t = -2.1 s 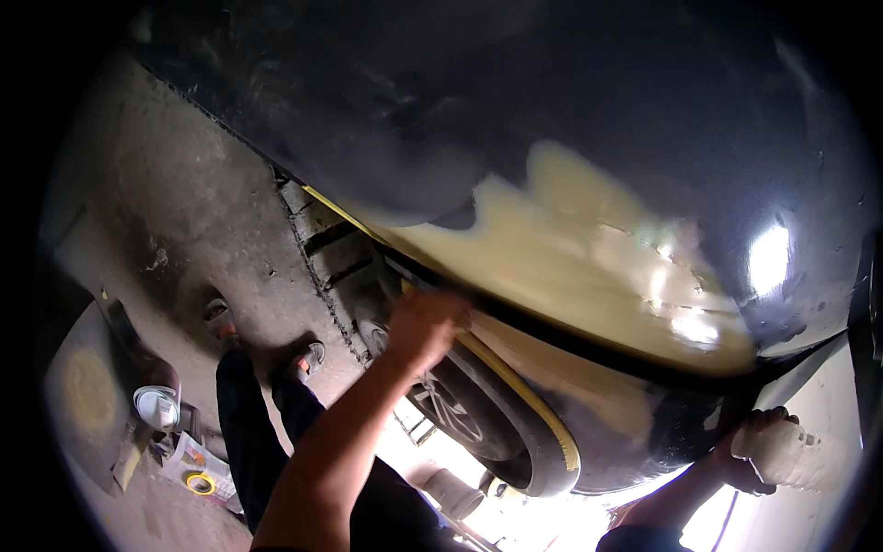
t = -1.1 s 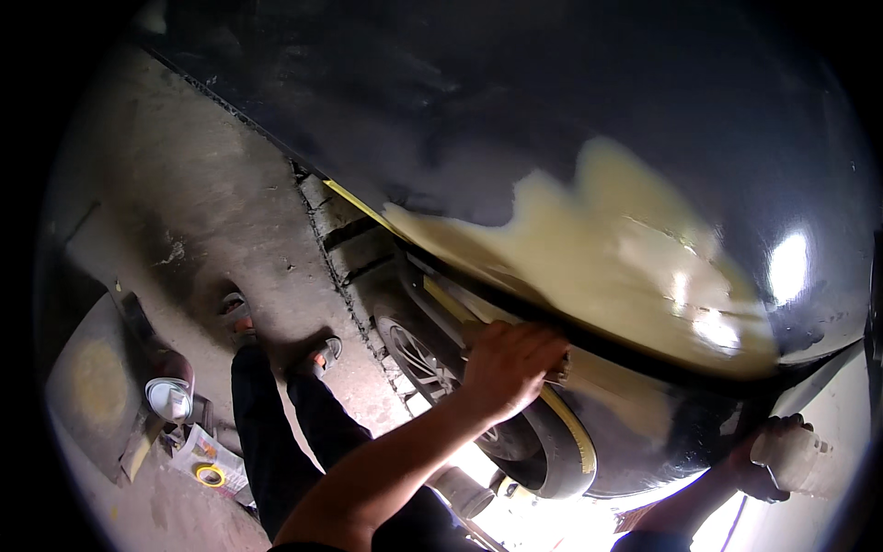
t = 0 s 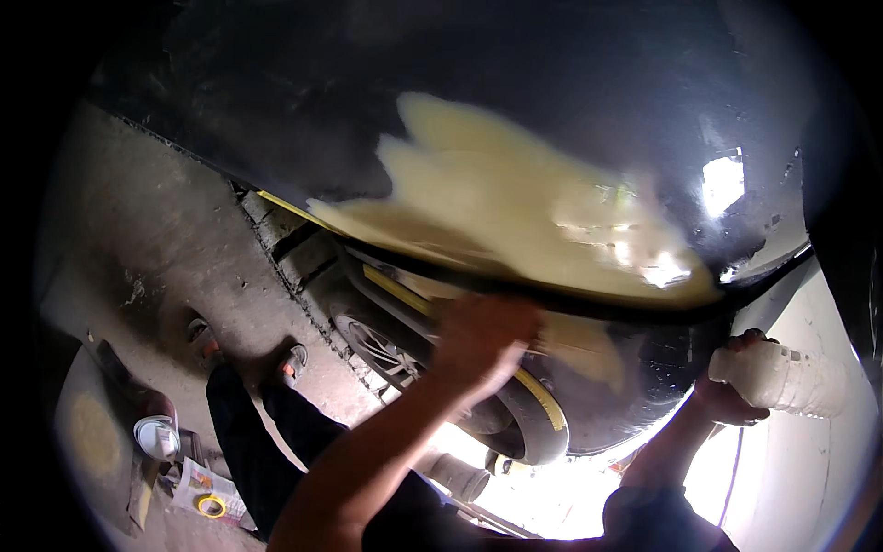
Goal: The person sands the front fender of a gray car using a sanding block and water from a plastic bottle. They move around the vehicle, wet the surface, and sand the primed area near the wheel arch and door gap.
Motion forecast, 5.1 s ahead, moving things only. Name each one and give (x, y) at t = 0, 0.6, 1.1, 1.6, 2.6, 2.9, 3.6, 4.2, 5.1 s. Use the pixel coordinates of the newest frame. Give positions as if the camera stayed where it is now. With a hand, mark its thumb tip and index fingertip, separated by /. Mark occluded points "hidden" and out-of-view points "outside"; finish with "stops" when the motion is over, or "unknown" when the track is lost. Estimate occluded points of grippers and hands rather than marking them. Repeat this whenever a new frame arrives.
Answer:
clear plastic water bottle: (780, 378) (766, 381) (766, 381) (767, 382) (756, 367) (761, 373) (774, 367) (732, 409) (672, 426)
sanding block with black sandpaper: (490, 328) (485, 325) (502, 329) (549, 347) (399, 282) (431, 293) (582, 392) (651, 433) (638, 455)
white bottle cap: (719, 364) (689, 349) (689, 346) (694, 344) (688, 336) (697, 342) (696, 339) (676, 385) (662, 373)
left hand: (526, 333)/(532, 323) (529, 335)/(544, 317) (550, 342)/(559, 322) (577, 349)/(586, 305) (402, 279)/(410, 265) (436, 289)/(445, 277) (591, 412)/(586, 379) (653, 436)/(649, 412) (399, 249)/(391, 232)
right hand: (707, 389)/(713, 354) (733, 377)/(730, 325) (733, 399)/(739, 325) (727, 400)/(745, 330) (731, 406)/(744, 329) (733, 411)/(745, 334) (740, 401)/(762, 316) (689, 425)/(708, 370) (657, 430)/(646, 371)

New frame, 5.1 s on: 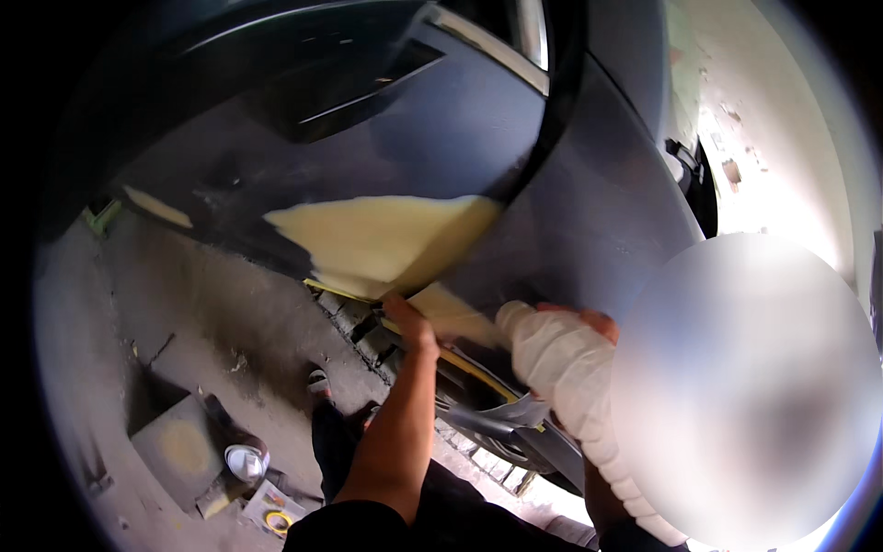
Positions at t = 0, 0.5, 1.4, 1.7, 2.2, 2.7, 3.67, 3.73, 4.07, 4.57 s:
clear plastic water bottle: (579, 384) (623, 410) (677, 442) (687, 423) (683, 424) (674, 447) (659, 495) (657, 492) (663, 489) (669, 516)
sanding block with black sandpaper: (524, 417) (551, 442) (590, 478) (591, 465) (551, 436) (553, 449) (558, 493) (558, 492) (588, 501) (582, 523)
gray car front door: (352, 166) (352, 166) (352, 166) (231, 171) hidden hidden (393, 99) (399, 98) (405, 106) (405, 106)
white bottle cap: (512, 317) (554, 354) (615, 409) (614, 390) (599, 364) (605, 382) (604, 443) (604, 443) (621, 459) (613, 486)
left hand: (385, 301)/(391, 295) (416, 254)/(419, 251) (394, 320)/(355, 257) (164, 192)/(148, 193) unknown
right hand: (519, 378)/(512, 324) (554, 433)/(573, 378) (640, 458)/(654, 395) (649, 452)/(661, 376) (645, 435)/(655, 382) (647, 454)/(657, 405) (635, 498)/(644, 464) (634, 496)/(643, 463) (648, 497)/(652, 467) (639, 520)/(643, 495)

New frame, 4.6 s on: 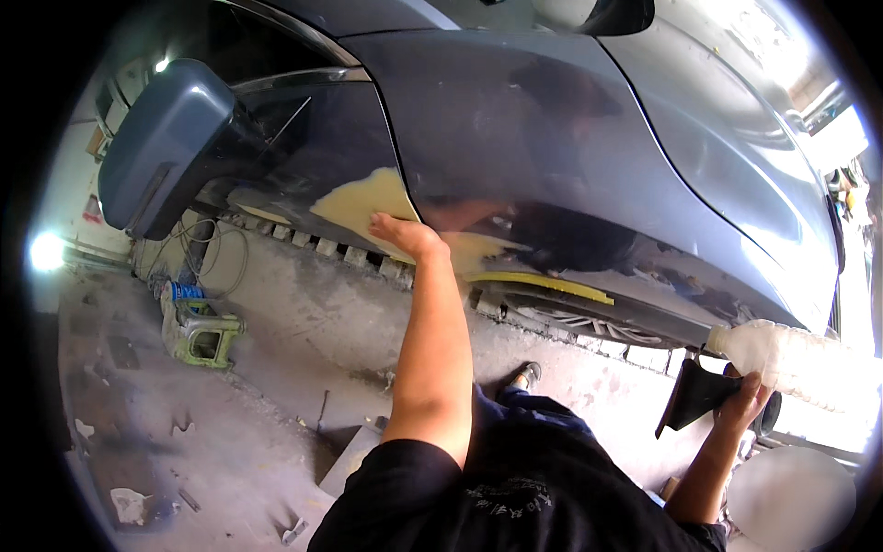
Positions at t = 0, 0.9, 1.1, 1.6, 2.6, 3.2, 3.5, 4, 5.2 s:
clear plastic water bottle: (792, 363) (752, 379) (747, 383) (747, 392) (625, 359) (537, 384) (523, 379) (456, 386) (688, 412)
sanding block with black sandpaper: (695, 395) (653, 414) (648, 415) (647, 414) (591, 413) (532, 434) (520, 444) (544, 440) (688, 476)
white bottle cap: (717, 339) (666, 355) (661, 358) (661, 363) hidden hidden hidden (428, 392) (689, 412)
left hand: (375, 218)/(380, 219) (452, 231)/(441, 241) (453, 220)/(444, 230) (535, 314)/(494, 264) (554, 416)/(552, 385) (475, 420)/(487, 408) (467, 417)/(476, 415) (437, 398)/(430, 382) (685, 419)/(695, 406)
right hand: (754, 378)/(759, 341) (700, 401)/(721, 353) (695, 407)/(716, 357) (699, 407)/(714, 360) (631, 370)/(578, 369) (550, 395)/(503, 394) (530, 399)/(506, 392) (566, 407)/(557, 400) (698, 486)/(698, 482)

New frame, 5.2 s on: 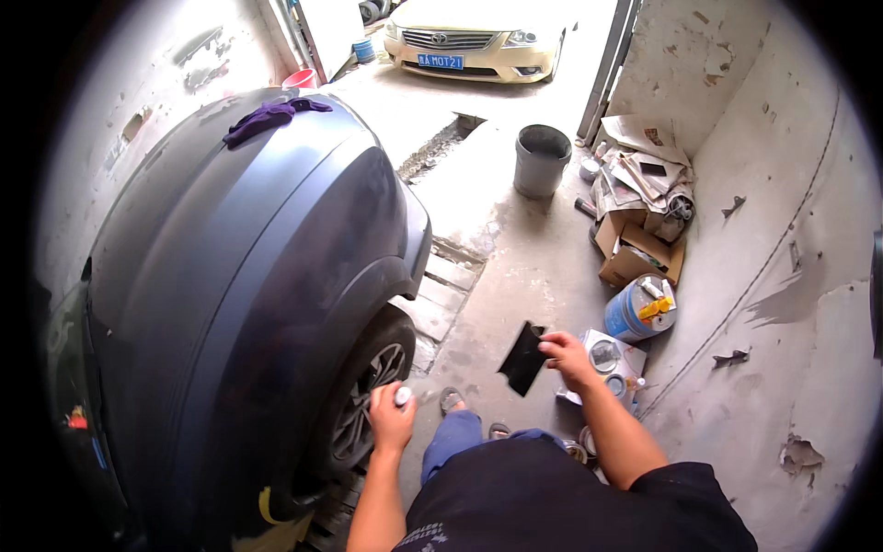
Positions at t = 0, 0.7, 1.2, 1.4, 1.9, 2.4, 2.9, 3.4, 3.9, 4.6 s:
clear plastic water bottle: (403, 396) (508, 209) (517, 144) (516, 125) (535, 114) (557, 124) (553, 148) (543, 180) (543, 196) (542, 194)
sanding block with black sandpaper: (524, 357) (594, 257) (583, 159) (577, 144) (552, 110) hidden hidden hidden hidden hidden
white bottle cap: (403, 395) (472, 220) (505, 142) (508, 124) (530, 112) (564, 123) hidden hidden hidden hidden
left hand: (412, 399)/(399, 385) (505, 214)/(501, 199) (508, 146)/(504, 136) (510, 129)/(507, 119) (533, 116)/(529, 108) (560, 128)/(546, 126) (550, 159)/(551, 154) (546, 183)/(535, 179) (542, 198)/(532, 196) (541, 195)/(534, 193)
right hand: (542, 346)/(541, 340) (612, 249)/(614, 248) (591, 159)/(593, 159) (585, 143)/(587, 143) (549, 125)/(548, 124) (560, 116)/(558, 123) (560, 140)/(560, 141) (557, 152)/(556, 147) stops

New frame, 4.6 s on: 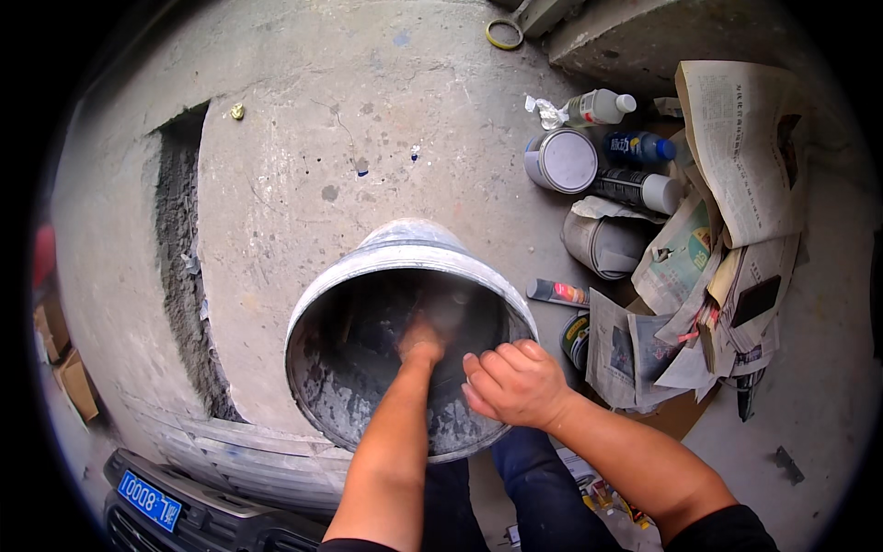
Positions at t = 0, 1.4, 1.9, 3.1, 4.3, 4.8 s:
clear plastic water bottle: (441, 306) (438, 301) (436, 302) (422, 392) (408, 367) hidden
left hand: (444, 332)/(421, 310) (448, 321)/(424, 304) (447, 328)/(423, 311) (423, 405)/(404, 364) (417, 399)/(401, 370) (386, 358)/(396, 345)
right hand: (474, 385)/(473, 362) (477, 381)/(478, 362) (478, 380)/(477, 360) (427, 404)/(450, 390) (452, 300)/(464, 286) (453, 360)/(455, 328)

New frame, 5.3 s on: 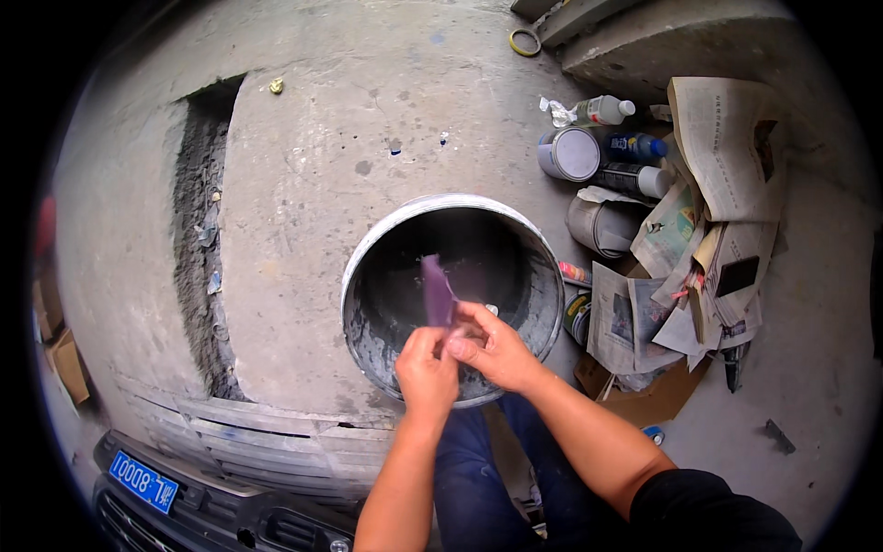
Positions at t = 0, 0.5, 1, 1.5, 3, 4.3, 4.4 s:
purple sandpaper sheet: (439, 293) (447, 304) (444, 306) (418, 330) (463, 336) (412, 342) (407, 345)
left hand: (453, 334)/(448, 334) (388, 326)/(395, 325) (378, 324)/(387, 322) (412, 344)/(394, 326) (425, 312)/(416, 311) (385, 335)/(438, 306) (384, 335)/(434, 302)
right hand: (454, 336)/(448, 311) (509, 294)/(493, 280) (501, 294)/(485, 283) (478, 266)/(476, 263) (489, 294)/(484, 291) (442, 425)/(431, 410) (443, 427)/(430, 412)

